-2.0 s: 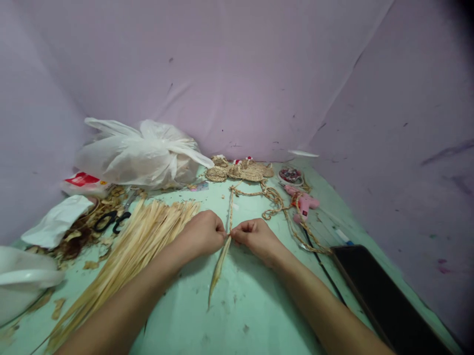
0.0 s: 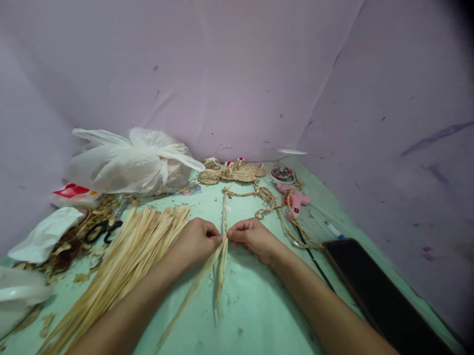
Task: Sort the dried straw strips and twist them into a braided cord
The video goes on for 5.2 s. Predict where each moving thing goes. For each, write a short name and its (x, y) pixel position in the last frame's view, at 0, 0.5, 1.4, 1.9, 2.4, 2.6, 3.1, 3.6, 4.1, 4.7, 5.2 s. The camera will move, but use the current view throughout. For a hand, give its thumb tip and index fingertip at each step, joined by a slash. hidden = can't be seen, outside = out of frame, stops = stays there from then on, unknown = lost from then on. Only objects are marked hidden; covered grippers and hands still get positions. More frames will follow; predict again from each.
dried straw strip: (191, 292) (201, 294) (248, 295) (282, 292) (260, 289) (258, 290) hidden hidden hidden hidden hidden
left hand: (220, 239)/(220, 247) (221, 240)/(215, 241) (226, 241)/(225, 241) (226, 239)/(219, 241) (226, 239)/(223, 242) (228, 239)/(225, 243) (224, 242)/(226, 244) (228, 241)/(227, 243) (225, 242)/(226, 246) (225, 244)/(227, 254) (222, 255)/(226, 253)
right hand: (228, 236)/(228, 241) (226, 238)/(223, 243) (228, 236)/(226, 240) (229, 236)/(230, 244) (230, 237)/(228, 239) (232, 237)/(228, 240) (235, 250)/(233, 251) (227, 270)/(228, 274) (222, 241)/(228, 248) (226, 241)/(222, 255) (227, 241)/(222, 246)

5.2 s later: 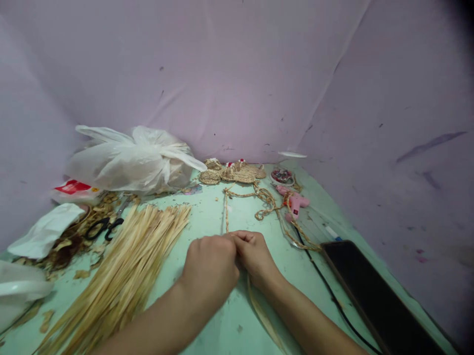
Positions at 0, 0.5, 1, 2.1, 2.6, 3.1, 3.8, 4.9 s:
left hand: (223, 254)/(227, 252) (230, 262)/(234, 258) (230, 243)/(228, 252) (226, 248)/(227, 252) (223, 247)/(218, 253) (228, 268)/(236, 264) (230, 244)/(235, 250) (232, 250)/(230, 259)
right hand: (228, 240)/(223, 245) (230, 240)/(228, 243) (230, 242)/(231, 252) (238, 249)/(240, 261) (229, 241)/(232, 251) (227, 242)/(227, 247) (227, 245)/(231, 251) (232, 251)/(232, 248)

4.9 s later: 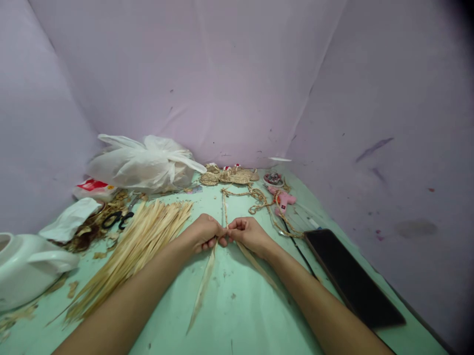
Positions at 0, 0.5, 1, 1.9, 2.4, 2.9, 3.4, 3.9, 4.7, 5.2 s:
left hand: (228, 234)/(226, 241) (224, 236)/(222, 240) (224, 238)/(224, 239) (217, 238)/(216, 243) (232, 253)/(232, 256) (225, 234)/(224, 239) (219, 240)/(218, 243) (220, 237)/(219, 239) (198, 231)/(195, 240) (175, 224)/(176, 224)
right hand: (228, 235)/(228, 233) (229, 236)/(226, 238) (226, 255)/(223, 256) (224, 235)/(223, 238) (224, 233)/(225, 233) (222, 232)/(225, 236) (230, 239)/(230, 243) (223, 243)/(224, 250) (223, 237)/(224, 240) (223, 236)/(224, 239)

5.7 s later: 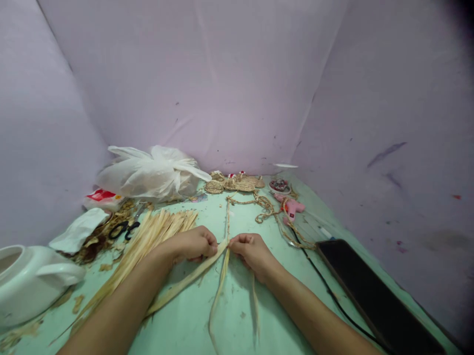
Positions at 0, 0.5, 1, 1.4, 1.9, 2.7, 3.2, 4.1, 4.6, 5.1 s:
dried straw strip: (187, 280) (194, 284) (194, 285) (192, 301) (218, 303) (254, 299) (259, 305) hidden hidden hidden
left hand: (218, 254)/(208, 255) (222, 249)/(224, 252) (219, 246)/(223, 249) (223, 249)/(224, 253) (229, 250)/(224, 249) (229, 249)/(227, 252) (232, 247)/(229, 251) (232, 254)/(230, 254) (228, 247)/(226, 249) (225, 252)/(224, 259)
right hand: (230, 247)/(230, 249) (230, 246)/(228, 249) (230, 246)/(230, 248) (229, 245)/(229, 248) (231, 246)/(230, 246) (229, 244)/(230, 248) (233, 244)/(234, 250) (232, 277)/(225, 266) (228, 242)/(227, 242) (225, 247)/(227, 259)

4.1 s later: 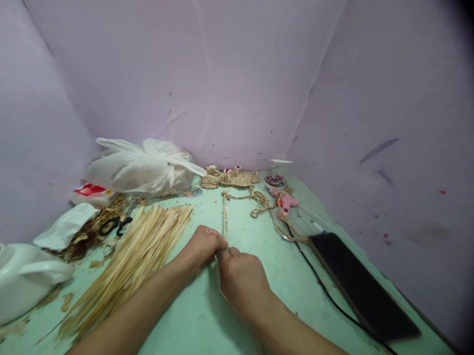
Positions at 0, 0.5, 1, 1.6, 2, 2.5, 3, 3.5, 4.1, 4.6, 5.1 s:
left hand: (226, 248)/(224, 249) (223, 242)/(221, 244) (220, 247)/(219, 253) (223, 256)/(220, 263) (222, 236)/(223, 240) (216, 248)/(215, 253) (221, 254)/(215, 253) (221, 247)/(217, 250) (214, 252)/(213, 258) (233, 275)/(233, 279) (224, 252)/(220, 258)
right hand: (226, 271)/(220, 261) (223, 237)/(222, 237) (220, 242)/(221, 253) (222, 241)/(222, 246) (220, 240)/(223, 247) (227, 248)/(224, 254) (226, 280)/(218, 273) (230, 236)/(226, 239) (222, 245)/(222, 251) (220, 241)/(224, 248) (222, 250)/(223, 255)

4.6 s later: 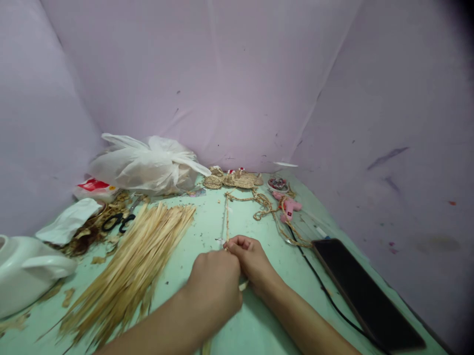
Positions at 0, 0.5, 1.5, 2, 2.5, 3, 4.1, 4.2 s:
left hand: (238, 277)/(238, 281) (229, 253)/(225, 260) (225, 254)/(217, 257) (218, 259)/(214, 268) (232, 267)/(229, 276) (232, 256)/(227, 263) (226, 260)/(220, 261) (224, 260)/(220, 261)
right hand: (225, 243)/(229, 249) (227, 251)/(227, 256) (233, 241)/(234, 254) (227, 252)/(227, 258) (226, 252)/(228, 256) (228, 251)/(230, 261) (234, 242)/(234, 251) (228, 245)/(228, 251)

